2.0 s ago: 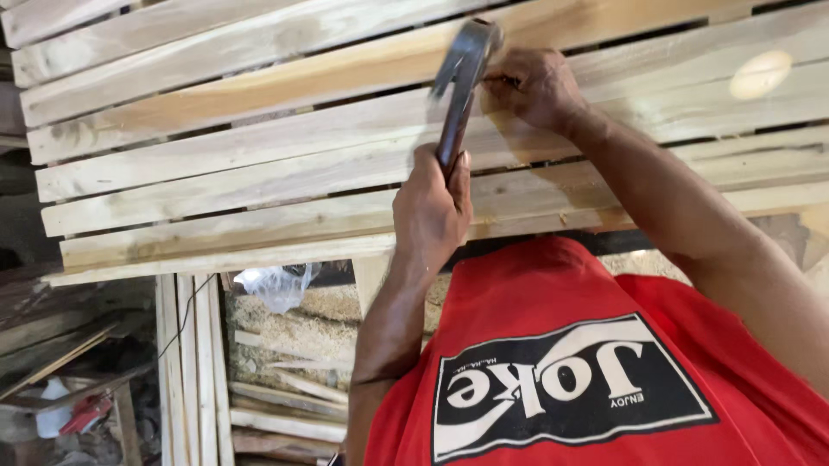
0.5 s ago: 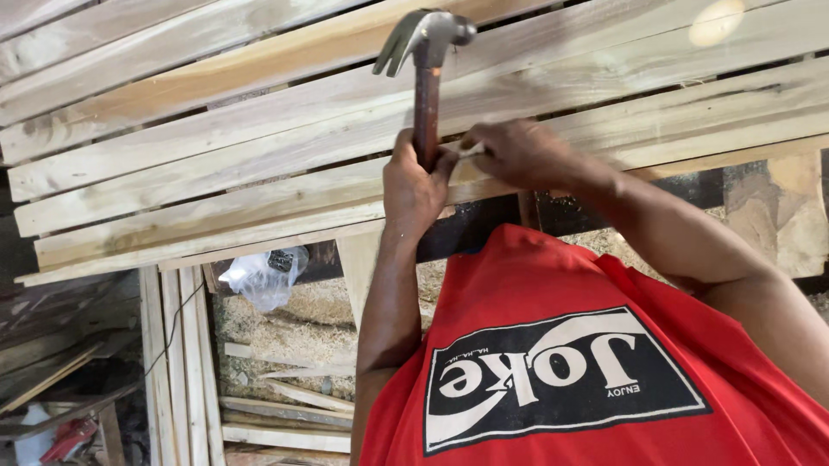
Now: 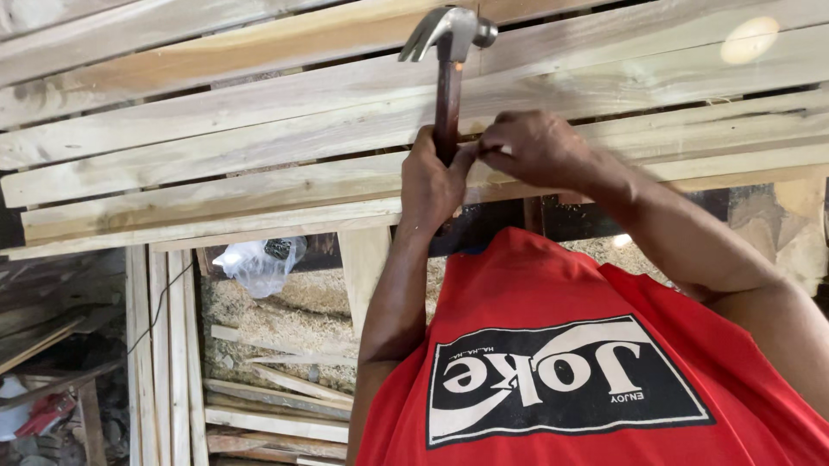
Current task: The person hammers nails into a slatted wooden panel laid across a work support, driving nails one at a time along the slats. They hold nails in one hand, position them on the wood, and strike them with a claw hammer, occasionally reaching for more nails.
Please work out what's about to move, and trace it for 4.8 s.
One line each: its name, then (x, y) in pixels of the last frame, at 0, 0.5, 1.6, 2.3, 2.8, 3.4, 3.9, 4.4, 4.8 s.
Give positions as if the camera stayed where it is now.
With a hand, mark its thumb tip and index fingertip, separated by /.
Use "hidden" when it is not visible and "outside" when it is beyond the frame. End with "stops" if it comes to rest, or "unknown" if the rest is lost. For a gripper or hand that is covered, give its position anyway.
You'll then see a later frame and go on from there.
claw hammer: (448, 88) (414, 116) (459, 92) (492, 59) (443, 96) (411, 123) (429, 117) (470, 113) (460, 115)
bunch of small nails: (492, 149) (519, 52) (503, 72) (523, 136) (497, 137) (522, 72) (517, 79) stops
left hand: (474, 145)/(453, 141) (444, 156)/(423, 153) (463, 140)/(437, 144) (520, 131)/(500, 115) (487, 138)/(472, 136) (455, 163)/(440, 166) (465, 165)/(444, 163) (476, 163)/(453, 166) (467, 162)/(442, 162)
right hand: (484, 155)/(489, 151) (495, 62)/(497, 51) (487, 77)/(484, 67) (520, 109)/(492, 126) (506, 128)/(506, 132) (498, 73)/(497, 67) (492, 81)/(494, 76) (496, 89)/(491, 75) (492, 81)/(490, 71)

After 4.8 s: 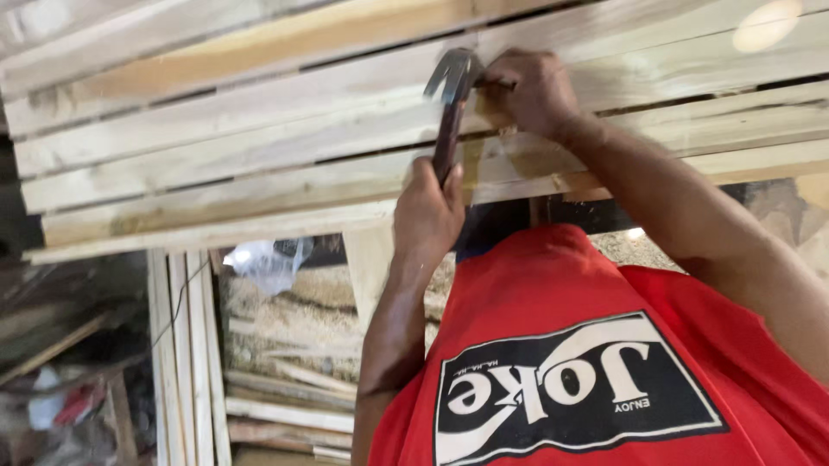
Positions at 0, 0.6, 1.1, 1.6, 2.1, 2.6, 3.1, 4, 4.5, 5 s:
claw hammer: (449, 122) (484, 91) (473, 107) (444, 115) (451, 86) (431, 82) (403, 170) (451, 176) (449, 168) (417, 156)
bunch of small nails: (503, 85) (527, 155) (516, 184) (499, 184) (489, 151) (511, 129) (523, 95) (510, 109) (500, 115) hidden
left hand: (457, 168)/(432, 168) (516, 155)/(488, 134) (503, 181)/(486, 154) (480, 178)/(462, 164) (476, 146)/(444, 134) (479, 132)/(448, 129) (447, 206)/(428, 206) (466, 220)/(444, 210) (460, 208)/(437, 211) (438, 193)/(413, 196)
right hand: (483, 85)/(481, 76) (543, 85)/(482, 142) (508, 133)/(476, 170) (484, 153)/(464, 178) (489, 146)/(485, 152) (494, 150)/(495, 138) (495, 111)/(497, 105) (484, 118)/(482, 108) (480, 121)/(469, 113) (459, 82)/(466, 89)

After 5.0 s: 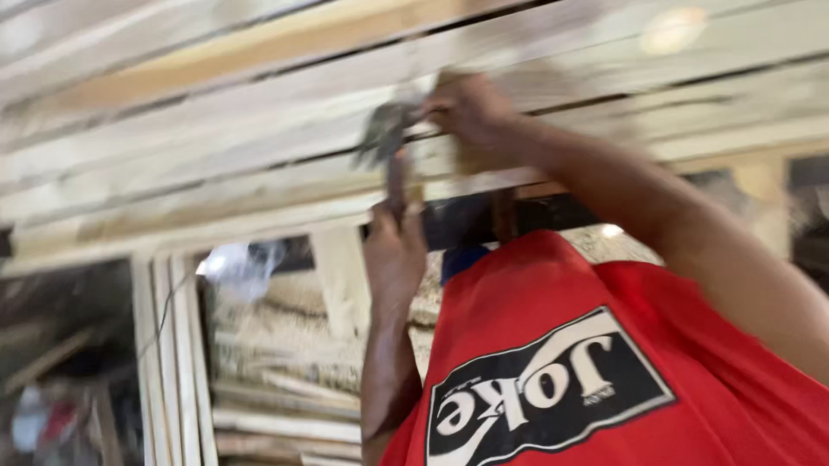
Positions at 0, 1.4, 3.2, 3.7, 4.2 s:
claw hammer: (395, 171) (433, 82) outside outside outside
left hand: (414, 202)/(394, 206) (483, 124)/(458, 115) outside outside outside
right hand: (429, 105)/(436, 110) (505, 123)/(497, 115) unknown

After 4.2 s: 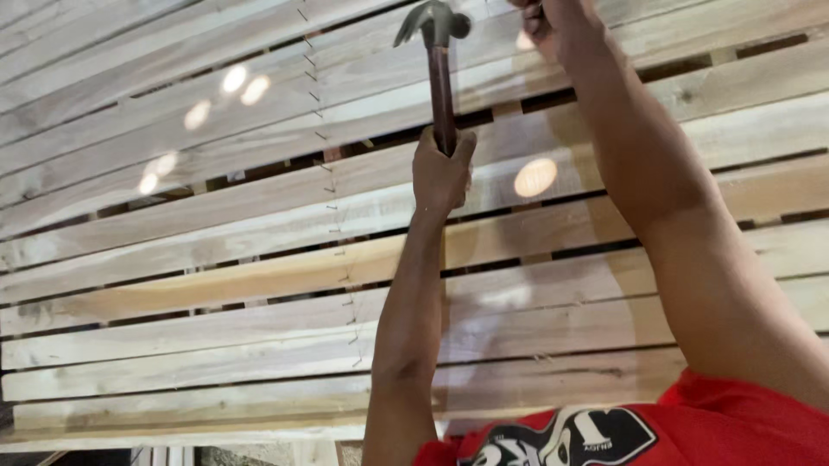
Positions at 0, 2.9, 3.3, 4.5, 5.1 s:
claw hammer: (440, 84) (465, 69) (455, 78) (444, 112) (424, 120)
bunch of small nails: hidden hidden hidden (519, 176) (530, 149)
left hand: (472, 137)/(457, 144) (486, 94)/(467, 103) (490, 122)/(464, 125) (489, 155)/(469, 147) (483, 153)/(465, 147)

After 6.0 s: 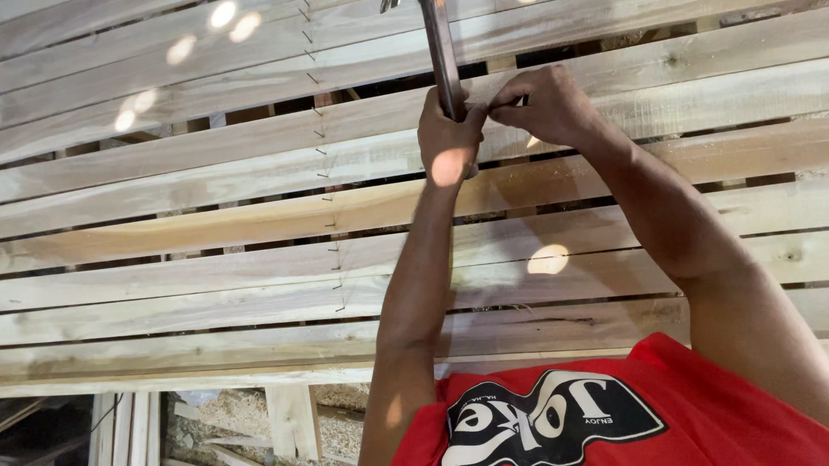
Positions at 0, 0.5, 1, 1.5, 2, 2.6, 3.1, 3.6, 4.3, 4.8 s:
claw hammer: (442, 58) (434, 69) (432, 82) (472, 50) (448, 89) (439, 195) (481, 124) (478, 123) (486, 159) hidden
bunch of small nails: (518, 101) (536, 24) (525, 23) (520, 33) (525, 55) (532, 79) (525, 86) (522, 88) (533, 203) hidden
left hand: (480, 103)/(463, 97) (470, 103)/(456, 108) (457, 129)/(442, 129) (481, 102)/(456, 99) (459, 148)/(437, 146) (453, 233)/(445, 233) (483, 175)/(463, 170) (486, 166)/(463, 166) (530, 216)/(502, 208) unknown
right hand: (494, 114)/(493, 104) (502, 25)/(507, 20) (496, 18)/(501, 12) (501, 33)/(502, 31) unknown

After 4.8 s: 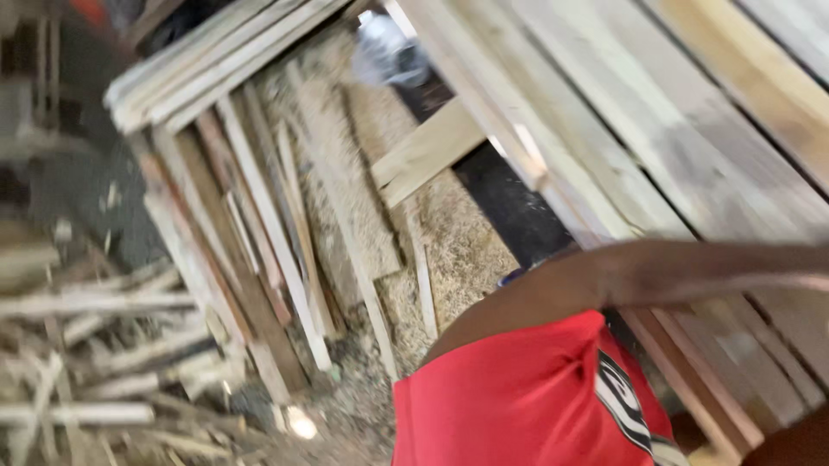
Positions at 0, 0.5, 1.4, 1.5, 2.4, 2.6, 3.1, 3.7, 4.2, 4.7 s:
right hand: (814, 209)/(813, 206) outside outside outside outside outside outside outside outside outside

